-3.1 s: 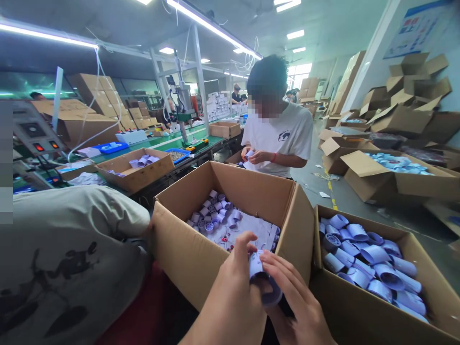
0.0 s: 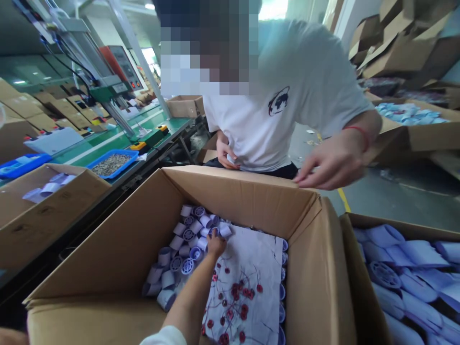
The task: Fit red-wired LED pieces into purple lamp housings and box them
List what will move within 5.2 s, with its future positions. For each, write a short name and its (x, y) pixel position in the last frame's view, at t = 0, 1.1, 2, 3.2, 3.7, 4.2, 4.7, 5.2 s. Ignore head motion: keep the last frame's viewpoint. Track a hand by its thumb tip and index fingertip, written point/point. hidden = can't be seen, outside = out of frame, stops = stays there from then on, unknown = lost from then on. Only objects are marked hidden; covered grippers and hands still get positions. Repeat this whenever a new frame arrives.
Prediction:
right hand: (269, 266)/(264, 241) outside unknown

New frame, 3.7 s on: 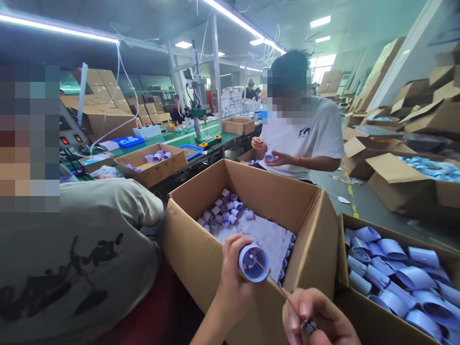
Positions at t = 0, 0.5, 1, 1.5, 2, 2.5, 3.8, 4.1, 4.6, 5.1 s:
purple lamp housing: (254, 263) (254, 263) (257, 270) (263, 280) (263, 279) (264, 277) (287, 285) (289, 293) (292, 280) (289, 279)
red-wired LED piece: (300, 286) (288, 291) (266, 272) hidden hidden hidden hidden hidden hidden hidden
left hand: (264, 268)/(253, 243) (254, 266)/(253, 245) (258, 269)/(255, 251) (266, 277)/(259, 258) (262, 275)/(261, 260) (265, 278)/(267, 261) (274, 285)/(284, 261) (268, 291)/(288, 269) (283, 285)/(285, 254) (280, 289)/(284, 259)

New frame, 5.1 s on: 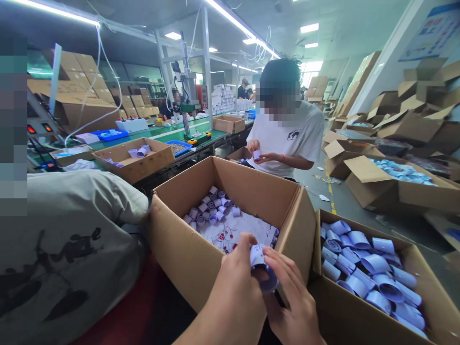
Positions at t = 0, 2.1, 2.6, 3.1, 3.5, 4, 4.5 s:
purple lamp housing: hidden hidden hidden (247, 215) (258, 252) (243, 274) (242, 279)
red-wired LED piece: hidden hidden hidden hidden hidden (266, 261) (257, 270)
left hand: (255, 279)/(260, 250) (238, 226)/(235, 226) unknown

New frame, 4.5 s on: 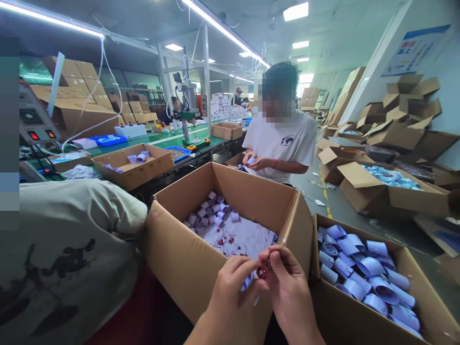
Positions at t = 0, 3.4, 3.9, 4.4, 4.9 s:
purple lamp housing: (247, 282) (233, 282) (243, 285) (258, 286) (262, 293)
red-wired LED piece: (262, 272) hidden (253, 293) (256, 292) (253, 279)
left hand: (263, 282)/(265, 268) (223, 301)/(248, 274) (236, 294)/(255, 271) (261, 288)/(257, 275) (264, 297)/(263, 284)

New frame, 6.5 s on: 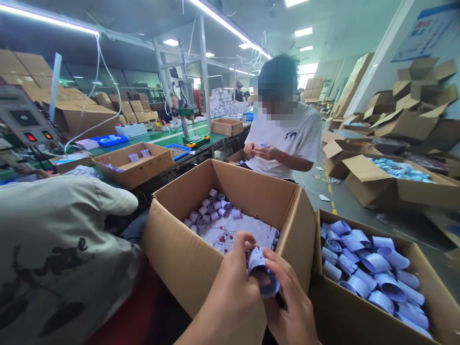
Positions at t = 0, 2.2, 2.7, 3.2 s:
purple lamp housing: hidden hidden (216, 216) (248, 200)
left hand: (253, 281)/(256, 250) (226, 231)/(223, 228) (226, 222)/(225, 219) (246, 204)/(241, 209)

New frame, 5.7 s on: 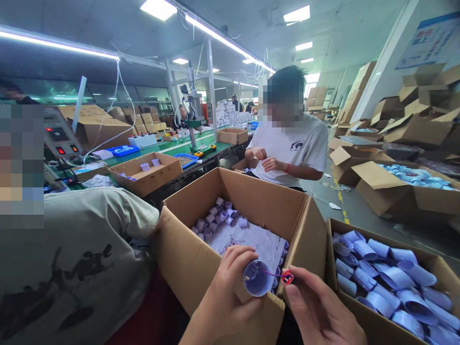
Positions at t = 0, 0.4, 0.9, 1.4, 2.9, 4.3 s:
purple lamp housing: (257, 278) (263, 277) (266, 280) (261, 282) (274, 283) (293, 291)
red-wired LED piece: hidden (277, 281) hidden hidden (269, 255) (286, 250)
left hand: (253, 296)/(262, 259) (261, 291)/(267, 260) (263, 296)/(274, 264) (261, 302)/(270, 268) (276, 296)/(258, 254) (292, 295)/(273, 263)

